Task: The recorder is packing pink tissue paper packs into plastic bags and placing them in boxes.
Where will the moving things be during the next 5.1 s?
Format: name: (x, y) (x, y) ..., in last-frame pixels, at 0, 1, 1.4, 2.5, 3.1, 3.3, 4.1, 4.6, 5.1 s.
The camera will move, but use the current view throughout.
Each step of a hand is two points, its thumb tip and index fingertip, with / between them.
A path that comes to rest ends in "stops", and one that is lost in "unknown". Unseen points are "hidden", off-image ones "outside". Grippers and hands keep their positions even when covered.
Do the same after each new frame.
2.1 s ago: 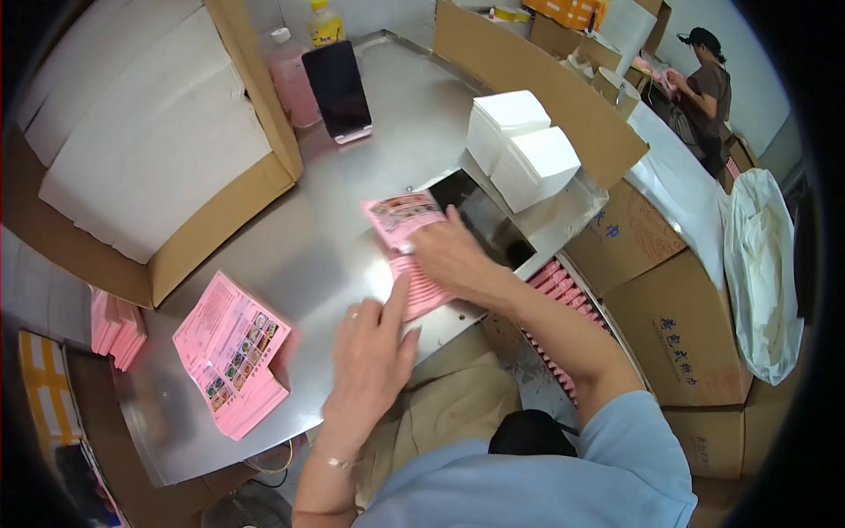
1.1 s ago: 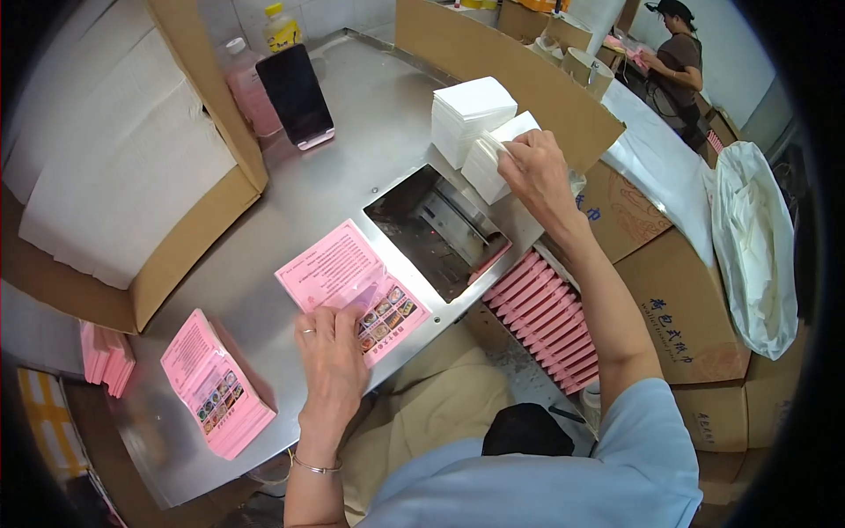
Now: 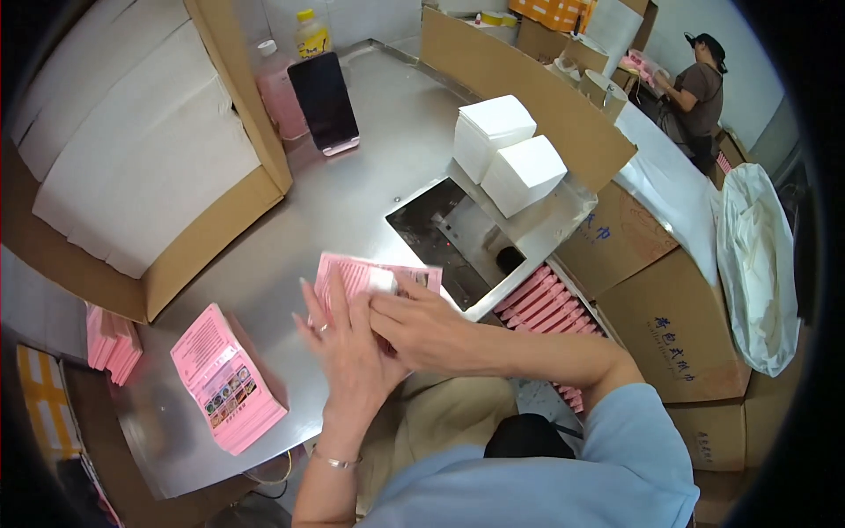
pink printed tissue wrapper: (374, 288) (403, 296) (396, 300) (379, 311) (418, 322) (393, 279) (483, 244) hidden hidden
pink printed tissue wrapper: (216, 370) (216, 370) (216, 370) (216, 370) (216, 370) (216, 370) (223, 362) (198, 374) (380, 315)
folded white tissues: hidden hidden hidden (528, 168) (444, 236) hidden hidden hidden hidden
left hand: (404, 327)/(369, 281) (416, 347)/(396, 289) (254, 389)/(244, 372) (401, 343)/(374, 304) (413, 353)/(397, 312) (414, 338)/(399, 281) (277, 356)/(274, 337) (225, 366)/(199, 336) (391, 341)/(383, 323)
right hand: (398, 322)/(384, 306) (415, 323)/(396, 297) (470, 231)/(479, 222) (466, 246)/(467, 225) (475, 280)/(457, 256) (400, 304)/(388, 283) (514, 185)/(521, 186) (518, 181)/(521, 185) (515, 201)/(514, 172)

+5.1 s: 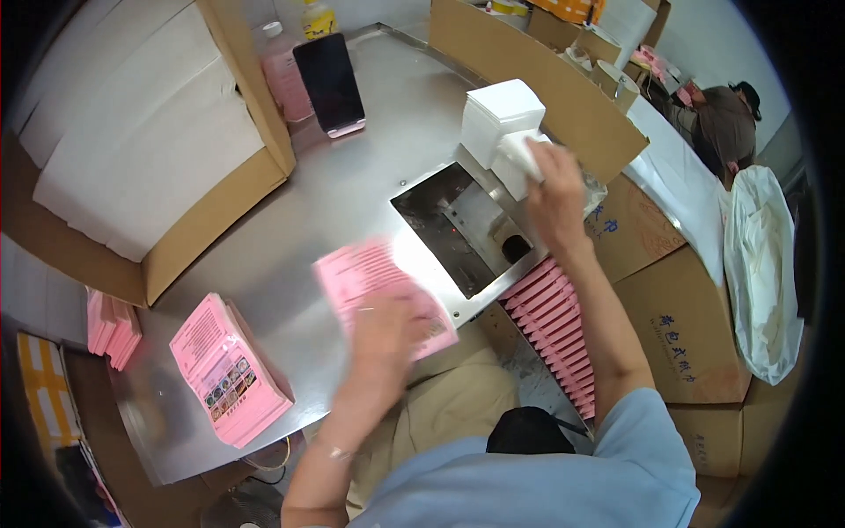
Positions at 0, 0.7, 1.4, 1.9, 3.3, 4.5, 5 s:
pink printed tissue wrapper: (383, 298) (379, 284) (416, 325) (448, 243) hidden hidden hidden
pink printed tissue wrapper: (215, 362) (215, 362) (215, 362) (215, 362) (390, 275) (390, 245) (404, 236)
folded white tissues: (526, 152) (384, 286) hidden hidden hidden hidden hidden
folded white tissues: hidden (537, 156) (413, 291) hidden hidden hidden hidden
folded white tissues: hidden hidden (536, 164) (536, 164) (402, 275) hidden hidden
left hand: (394, 326)/(387, 307) (419, 315)/(374, 280) (416, 358)/(398, 306) (324, 370)/(322, 335) (417, 336)/(378, 284) (417, 322)/(393, 259) (426, 323)/(431, 292)
right hand: (524, 187)/(524, 157) (518, 182)/(529, 164) (460, 294)/(435, 268) (457, 240)/(460, 235) (410, 308)/(405, 290) (392, 275)/(373, 237) (409, 248)/(398, 235)

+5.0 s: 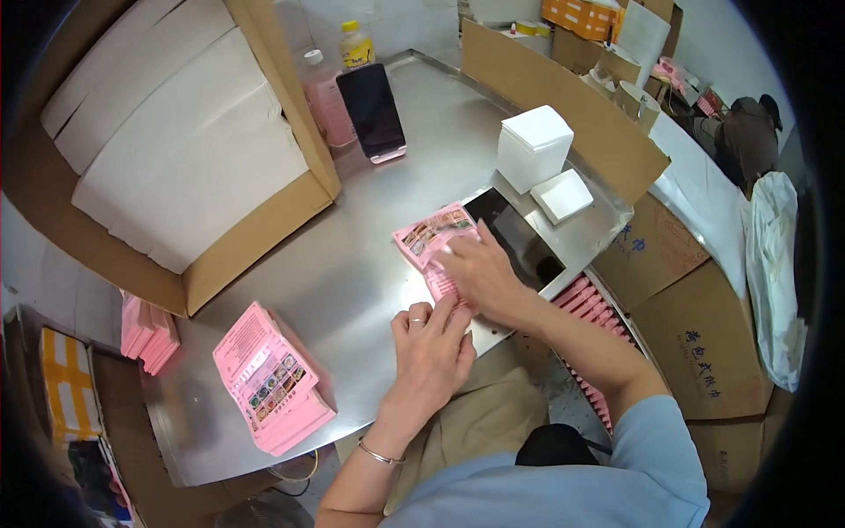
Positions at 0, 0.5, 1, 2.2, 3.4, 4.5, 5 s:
pink printed tissue wrapper: (442, 257) (493, 250) (526, 259) hidden hidden hidden hidden
pink printed tissue wrapper: (264, 370) (274, 355) (376, 317) (453, 303) (468, 262) hidden hidden
pink printed tissue wrapper: hidden hidden (301, 340) (301, 340) (301, 340) (421, 304) (445, 293)
folded white tissues: hidden hidden hidden (567, 90) (462, 249) hidden hidden
folded white tissues: hidden hidden hidden hidden (541, 134) (545, 154) (423, 311)
left hand: (463, 339)/(468, 309) (301, 385)/(293, 357) (360, 353)/(357, 344) (471, 330)/(441, 305) (389, 337)/(361, 295) (422, 335)/(413, 326) (455, 351)/(425, 296)
right hand: (446, 269)/(437, 257) (516, 240)/(523, 237) (557, 204)/(558, 194) (558, 120)/(560, 116) (468, 261)/(465, 249) (541, 176)/(547, 176) (453, 323)/(439, 305)

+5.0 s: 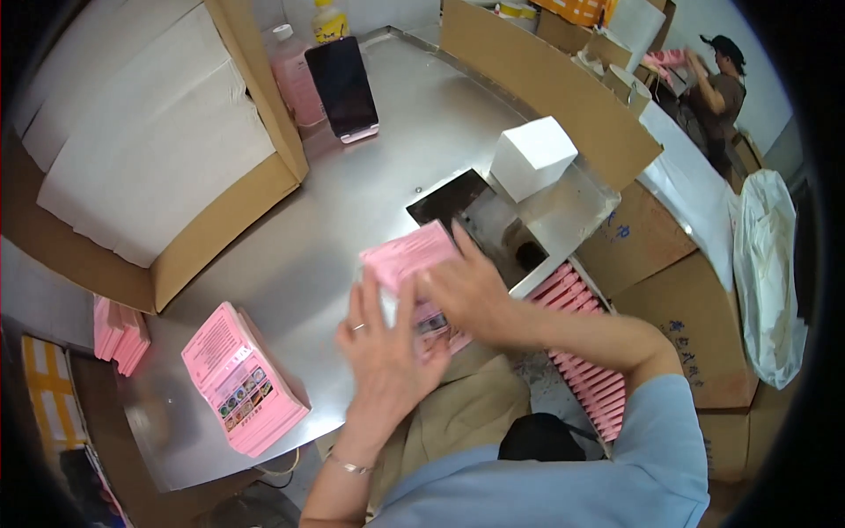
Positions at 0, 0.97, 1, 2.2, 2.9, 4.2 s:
pink printed tissue wrapper: (416, 286) (424, 304) (424, 305) (497, 237) hidden hidden
pink printed tissue wrapper: (228, 371) (228, 371) (228, 371) (314, 327) (386, 305) (496, 236)
folded white tissues: hidden hidden hidden (522, 140) (380, 315) hidden
left hand: (429, 345)/(395, 289) (433, 325)/(410, 298) (434, 328)/(412, 298) (300, 356)/(293, 334) (412, 341)/(390, 296) (221, 408)/(213, 393)
right hand: (425, 316)/(410, 297) (528, 163)/(524, 152) (529, 166)/(524, 151) (519, 163)/(522, 152) (478, 225)/(477, 209) (505, 171)/(515, 161)

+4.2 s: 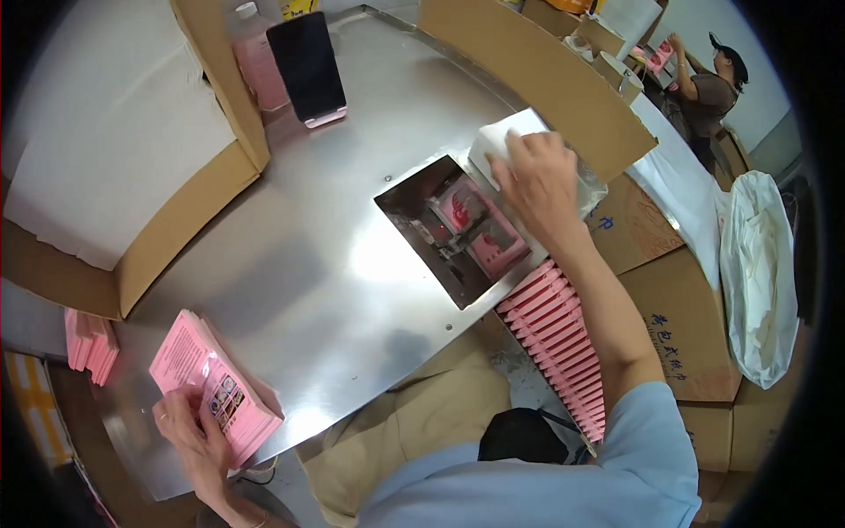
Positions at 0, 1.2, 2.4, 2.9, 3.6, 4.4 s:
pink printed tissue wrapper: (201, 379) (364, 263) (431, 233) (479, 226) hidden hidden
pink printed tissue wrapper: hidden (204, 386) (204, 386) (248, 346) (382, 295) (399, 300)
folded white tissues: hidden hidden (515, 149) (509, 137) (391, 345) hidden
left hand: (194, 413)/(186, 398) (404, 335)/(359, 274) (356, 368)/(359, 325) (247, 385)/(222, 359) (392, 360)/(367, 295) (422, 334)/(379, 302)
right hand: (491, 159)/(502, 148) (378, 300)/(373, 292) (439, 236)/(432, 228) (495, 156)/(506, 160) (407, 341)/(398, 318) (498, 163)/(504, 164)

